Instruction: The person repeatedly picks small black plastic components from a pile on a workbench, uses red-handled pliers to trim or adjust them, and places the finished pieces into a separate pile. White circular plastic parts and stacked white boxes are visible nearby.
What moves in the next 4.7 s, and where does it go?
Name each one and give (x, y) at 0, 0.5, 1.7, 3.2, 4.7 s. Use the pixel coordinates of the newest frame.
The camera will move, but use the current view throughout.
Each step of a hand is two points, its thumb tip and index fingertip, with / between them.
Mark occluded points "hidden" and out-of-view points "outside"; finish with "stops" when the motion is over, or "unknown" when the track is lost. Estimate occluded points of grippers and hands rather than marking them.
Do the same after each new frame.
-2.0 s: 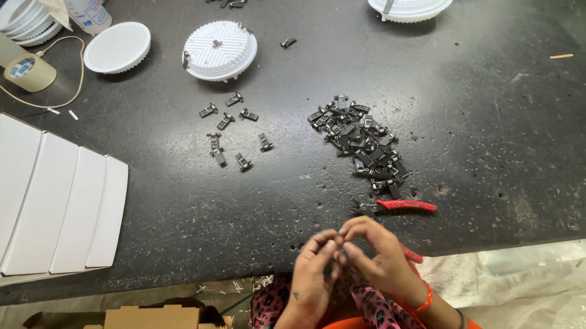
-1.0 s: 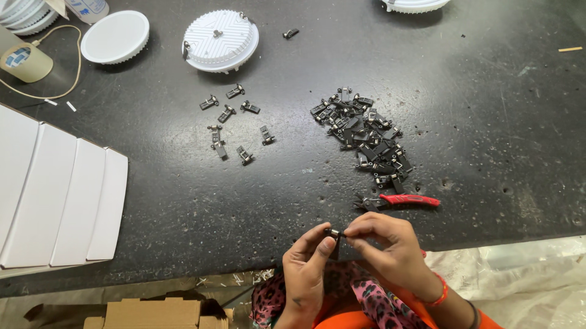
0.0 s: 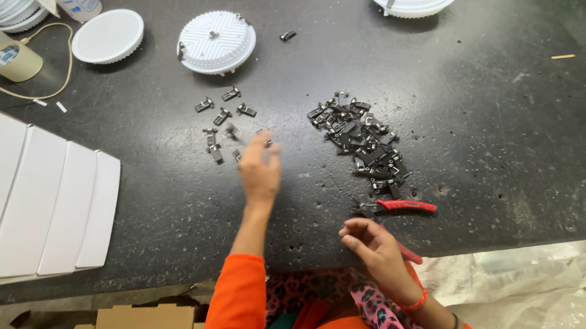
red-handled cutting pliers: (388, 209) (388, 209) (388, 209) (371, 265) (392, 216)
black plastic spring clip: (233, 133) (214, 119) stops
black plastic spring clip: hidden (352, 178) hidden hidden (319, 257)
left hand: (279, 144)/(272, 133) (359, 181)/(358, 173) (284, 218)/(298, 212) (341, 252)/(344, 250) (308, 239)/(317, 224)
right hand: (348, 237)/(345, 224) (354, 238)/(349, 227) (361, 246)/(361, 254) (374, 285)/(359, 242) (331, 270)/(329, 260)

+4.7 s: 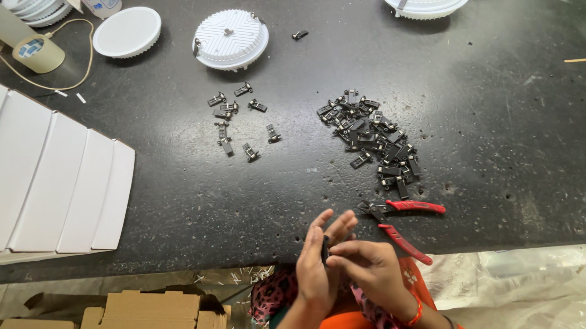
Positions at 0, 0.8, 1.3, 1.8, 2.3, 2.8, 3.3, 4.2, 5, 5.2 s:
black plastic spring clip: (325, 249) (335, 240) (340, 244) (338, 247) (337, 238) (341, 246) (260, 152) (260, 108) stops
left hand: (315, 231)/(324, 217) (332, 244)/(330, 230) (338, 251)/(333, 238) (339, 250)/(330, 238) (335, 242)/(329, 232) (338, 251)/(335, 238) (272, 161)/(266, 148) (356, 237)/(357, 213) (336, 223)/(342, 217) (360, 239)/(364, 229)
right hand: (336, 262)/(335, 252) (355, 240)/(351, 233) (360, 242)/(355, 237) (359, 241)/(355, 236) (353, 235)/(349, 232) (355, 245)/(357, 241) (369, 220)/(360, 217) (370, 232)/(375, 238) (379, 231)/(370, 242) (373, 242)/(354, 238)

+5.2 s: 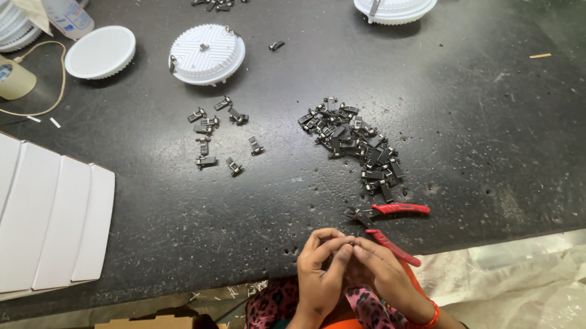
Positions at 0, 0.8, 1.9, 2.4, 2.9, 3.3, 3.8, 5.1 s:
red-handled cutting pliers: (383, 219) (378, 258) (400, 210) (394, 213) stops
black plastic spring clip: hidden hidden hidden hidden hidden (334, 235) (341, 246) (220, 131)
left hand: (346, 247)/(349, 237) (321, 240)/(324, 231) (340, 251)/(350, 249) unknown
right hand: (360, 249)/(342, 246) (378, 270)/(358, 229) (369, 244)/(369, 220) unknown

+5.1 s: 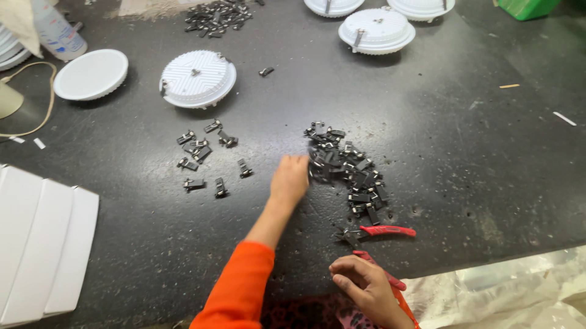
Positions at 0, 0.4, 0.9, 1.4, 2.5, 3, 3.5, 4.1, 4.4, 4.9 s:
red-handled cutting pliers: (366, 239) (366, 239) (366, 239) (366, 239) (366, 239) (366, 239) (366, 239) (349, 295) (348, 297) (367, 280)
black plastic spring clip: (310, 164) (305, 216) (308, 225) (304, 235) (308, 271) hidden hidden hidden hidden hidden
left hand: (303, 169)/(306, 158) (299, 214)/(297, 214) (301, 229)/(297, 217) (309, 236)/(298, 227) (308, 266)/(311, 251) (282, 259)/(292, 258) (302, 261)/(309, 255) (315, 280)/(318, 274) (319, 288)/(323, 285) (309, 283)/(316, 278)
right hand: (337, 279)/(334, 271) (343, 258)/(338, 254) (315, 239)/(315, 222) (314, 241)/(316, 230) (319, 268)/(318, 262) (349, 271)/(347, 282) (348, 283)/(350, 251) (354, 313)/(335, 272) (353, 318)/(335, 277) (356, 287)/(351, 254)

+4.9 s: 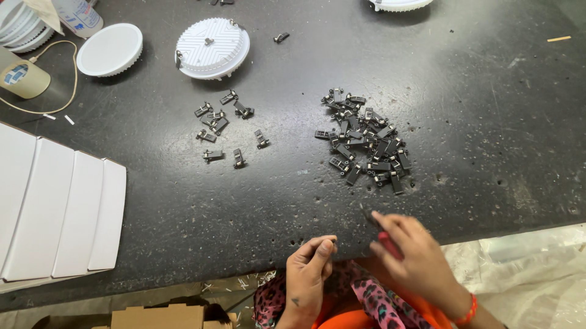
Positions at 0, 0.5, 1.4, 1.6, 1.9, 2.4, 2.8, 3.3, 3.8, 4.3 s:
red-handled cutting pliers: (386, 238) (370, 198) stops
black plastic spring clip: hidden hidden (327, 240) (323, 241) (329, 240) (332, 241) (279, 168) (226, 96) stops
left hand: (328, 243)/(335, 238) (331, 241)/(340, 240) (323, 242)/(323, 226) (321, 243)/(316, 225) (327, 248)/(322, 232) (332, 248)/(325, 237) (268, 153)/(264, 144) (335, 182)/(333, 169) (338, 233)/(344, 229) (345, 245)/(347, 234)
right hand: (375, 247)/(370, 215) (347, 246)/(343, 226) (341, 249)/(337, 241) (348, 242)/(342, 235) (349, 241)/(344, 236) (343, 238)/(341, 234) (365, 207)/(356, 198) (373, 217)/(366, 210) (348, 247)/(348, 247) (356, 238)/(343, 246)

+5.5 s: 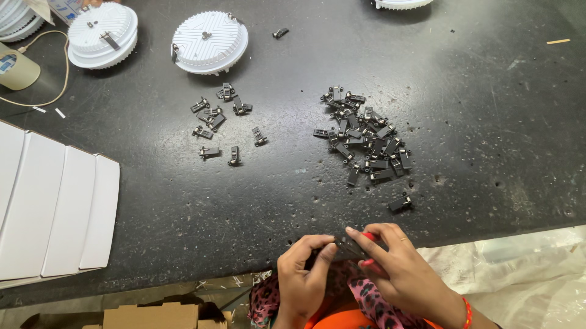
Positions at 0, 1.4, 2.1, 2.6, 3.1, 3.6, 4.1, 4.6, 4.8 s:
red-handled cutting pliers: (364, 252) (372, 198) stops
black plastic spring clip: hidden hidden (311, 248) (320, 243) (330, 247) (281, 183) (240, 129) stops
left hand: (331, 245)/(330, 240) (320, 247)/(328, 244) (300, 231)/(313, 221) (316, 243)/(316, 228) (330, 254)/(323, 240) (275, 160)/(269, 152) (351, 178)/(344, 164) (345, 230)/(352, 227) (300, 217)/(313, 218)
right hand: (365, 266)/(350, 230) (349, 232)/(347, 206) (322, 266)/(322, 258) (340, 244)/(337, 236) (347, 247)/(342, 241) (358, 217)/(350, 205) (383, 214)/(375, 207) (352, 246)/(349, 245) (370, 232)/(372, 247)

